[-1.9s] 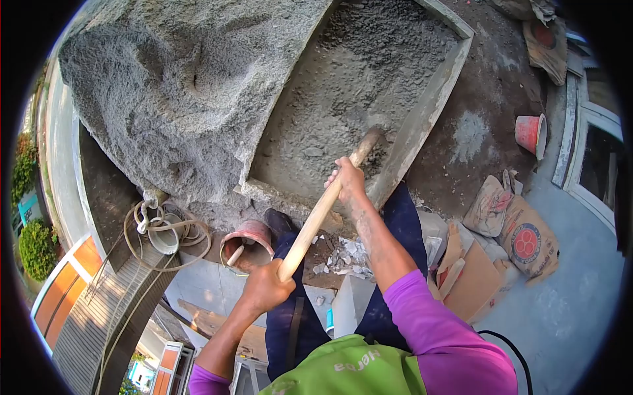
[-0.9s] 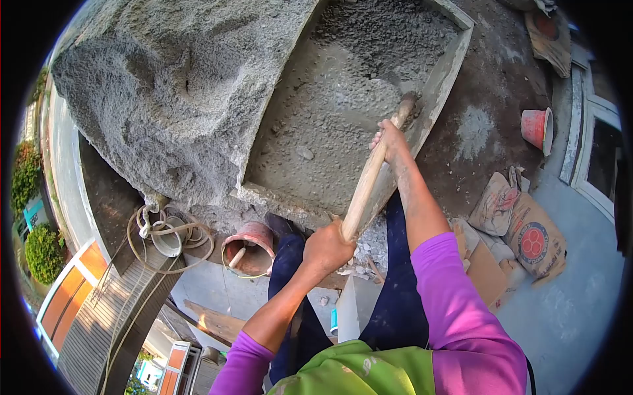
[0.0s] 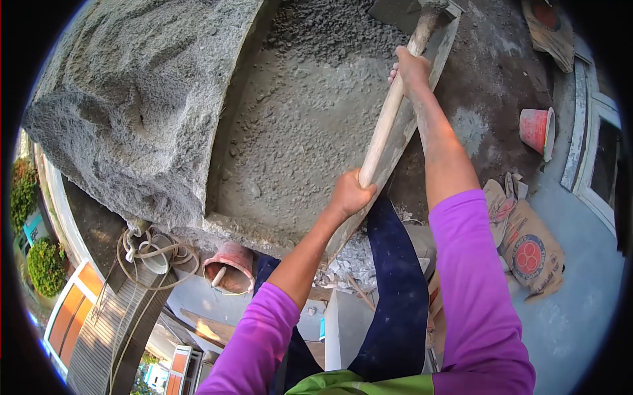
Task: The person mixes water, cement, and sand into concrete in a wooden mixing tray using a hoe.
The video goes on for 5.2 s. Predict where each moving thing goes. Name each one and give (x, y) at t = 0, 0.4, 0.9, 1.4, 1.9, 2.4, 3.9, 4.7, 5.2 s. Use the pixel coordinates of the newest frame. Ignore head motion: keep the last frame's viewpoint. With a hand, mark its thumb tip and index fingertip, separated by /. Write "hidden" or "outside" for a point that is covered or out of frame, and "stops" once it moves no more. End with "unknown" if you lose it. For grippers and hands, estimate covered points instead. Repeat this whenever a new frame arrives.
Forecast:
hoe with wooden handle: (396, 95) (351, 152) (305, 211) (368, 96) (286, 231) (380, 79) (332, 94) (369, 163) (285, 117)
left hand: (373, 186)/(368, 180) (324, 269)/(323, 259) (293, 310)/(288, 300) (364, 206)/(361, 203) (262, 330)/(260, 323) (368, 196)/(363, 193) (330, 214)/(325, 212) (330, 277)/(323, 266) (294, 244)/(291, 242)
right hand: (396, 50)/(398, 57) (350, 109)/(352, 115) (287, 172)/(294, 176) (359, 56)/(363, 64) (287, 194)/(291, 200) (371, 28)/(377, 35) (321, 54)/(330, 60) (362, 104)/(365, 114) (275, 78)/(284, 82)

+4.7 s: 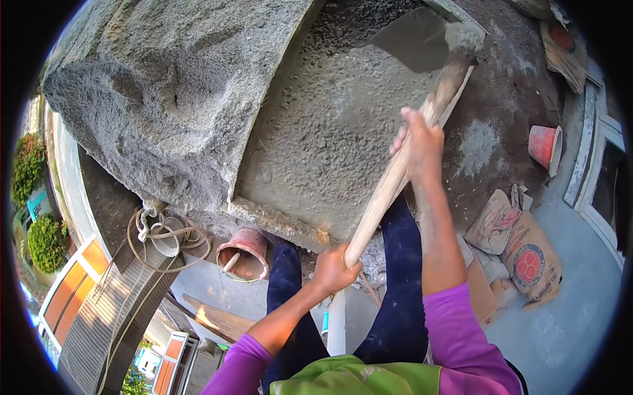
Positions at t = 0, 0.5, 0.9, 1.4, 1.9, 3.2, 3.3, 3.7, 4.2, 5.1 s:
hoe with wooden handle: (405, 160) (335, 113) (342, 220) (402, 72) (353, 159) (349, 150) (343, 175) (338, 238) (386, 75) (316, 248)
left hand: (358, 261)/(352, 250) (337, 224)/(332, 224) (328, 319)/(321, 315) (379, 167)/(372, 162) (340, 258)/(332, 250) (337, 257)/(332, 248) (328, 283)/(322, 271) (310, 324)/(302, 317) (392, 166)/(383, 177) (290, 336)/(285, 331)
right hand: (406, 111)/(406, 119) (323, 76)/(329, 81) (336, 193)/(338, 198) (399, 35)/(403, 42) (348, 121)/(351, 124) (343, 116)/(346, 119) (341, 138)/(343, 142) (335, 202)/(338, 206) (372, 42)/(379, 48) (311, 221)/(314, 225)

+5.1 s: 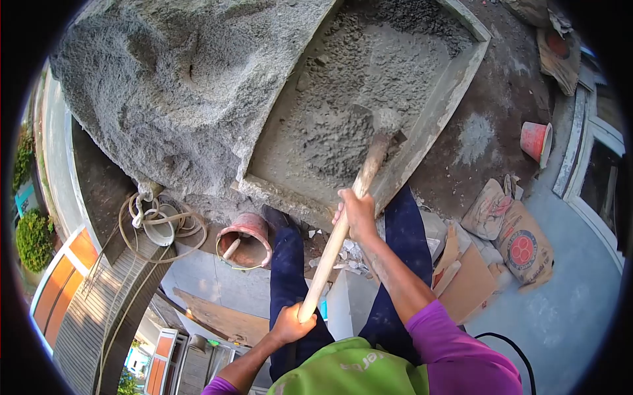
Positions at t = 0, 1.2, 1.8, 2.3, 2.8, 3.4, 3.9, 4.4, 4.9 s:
hoe with wooden handle: (345, 219) (433, 118) (329, 199) (407, 59) (360, 103) (357, 223) (378, 47) (343, 99) (352, 206)
left hand: (315, 316)/(308, 312) (435, 204)/(427, 208) (278, 301)/(271, 300) (369, 162)/(360, 160) (350, 203)/(344, 201) (331, 315)/(324, 309) (353, 131)/(345, 132) (342, 197)/(338, 199) (339, 306)/(333, 301)
right hand: (342, 191)/(344, 195) (423, 89)/(423, 94) (334, 161)/(336, 167) (405, 21)/(408, 33) (356, 73)/(359, 76) (354, 196)/(356, 198) (379, 13)/(381, 21) (335, 69)/(336, 71) (347, 176)/(350, 180)

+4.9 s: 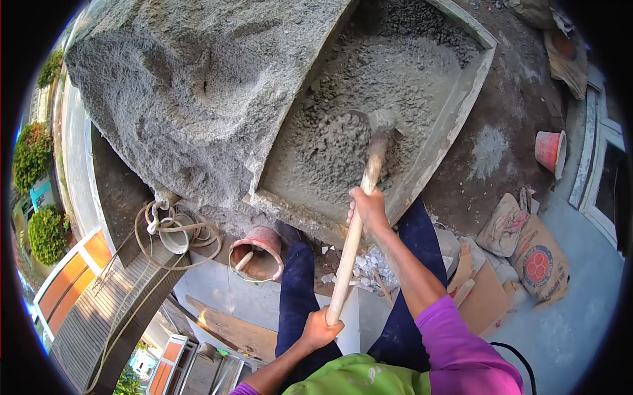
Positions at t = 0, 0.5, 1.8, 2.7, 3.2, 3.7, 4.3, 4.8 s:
hoe with wooden handle: (357, 222) (368, 63) (401, 192) (384, 133) (334, 233) (377, 55) (385, 73) (343, 180)
left hand: (341, 322)/(336, 316) (333, 152)/(328, 151) (366, 288)/(362, 278) (390, 233)/(384, 237) (293, 315)/(289, 310) (344, 129)/(340, 127) (385, 162)/(380, 165) (325, 276)/(324, 270)
right hand: (353, 192)/(356, 195) (371, 29)/(376, 38) (398, 161)/(399, 166) (369, 111)/(373, 114) (332, 209)/(332, 213) (382, 25)/(384, 31) (375, 49)/(376, 52) (339, 149)/(341, 155)

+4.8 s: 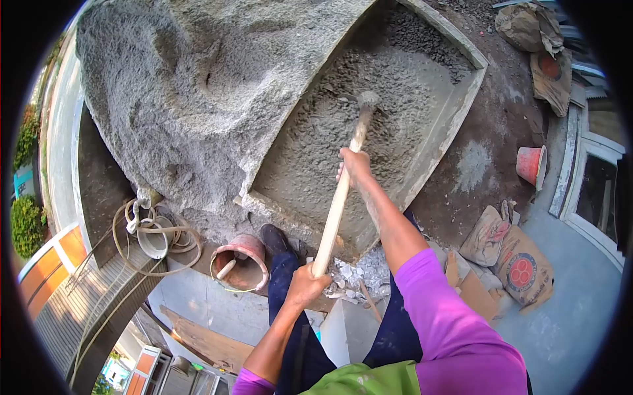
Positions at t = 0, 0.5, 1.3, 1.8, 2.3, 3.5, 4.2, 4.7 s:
hoe with wooden handle: (345, 181) (387, 202) (389, 177) (332, 205) (370, 114) (466, 310) (493, 296) (516, 233)
left hand: (326, 279)/(323, 273) (344, 300)/(339, 291) (355, 258)/(345, 252) (272, 313)/(266, 305) (342, 207)/(333, 206) (451, 389)/(440, 392) (495, 340)/(492, 343) (536, 276)/(526, 283)
right hand: (341, 151)/(342, 158) (388, 165)/(391, 169) (391, 147)/(388, 151) (334, 172)/(335, 179) (367, 87)/(369, 93) (535, 243)/(533, 250) (564, 173)/(561, 179) (563, 95)/(562, 101)

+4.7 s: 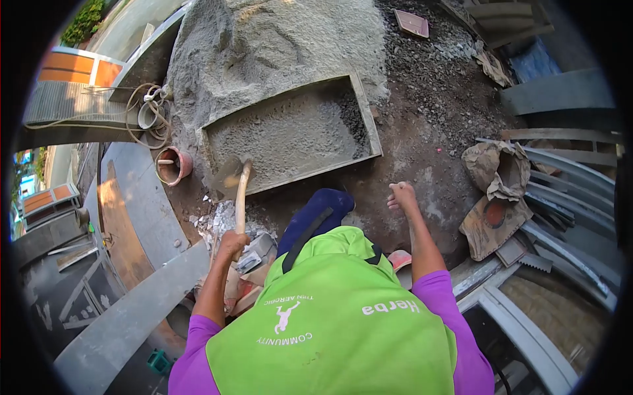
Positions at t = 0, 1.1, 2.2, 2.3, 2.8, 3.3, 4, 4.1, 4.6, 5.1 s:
hoe with wooden handle: (241, 194) (336, 112) (337, 141) (331, 139) (323, 99) (338, 107) (327, 133) (338, 134) (344, 106) (324, 144)
left hand: (246, 240)/(242, 242) (403, 135)/(400, 142) (381, 148)/(385, 151) (391, 142)/(392, 145) (370, 74)/(371, 76) (376, 102)/(379, 106) (372, 111)/(374, 113) (380, 106)/(382, 108) (394, 79)/(395, 82) (367, 124)/(369, 126)
right hand: (390, 184)/(392, 191) (311, 112)/(317, 112) (326, 141)/(329, 140) (316, 142)/(320, 141) (306, 112)/(310, 108) (327, 112)/(330, 110) (309, 146)/(312, 143) (324, 149)/(328, 145) (330, 118)/(333, 116) (306, 156)/(310, 153)

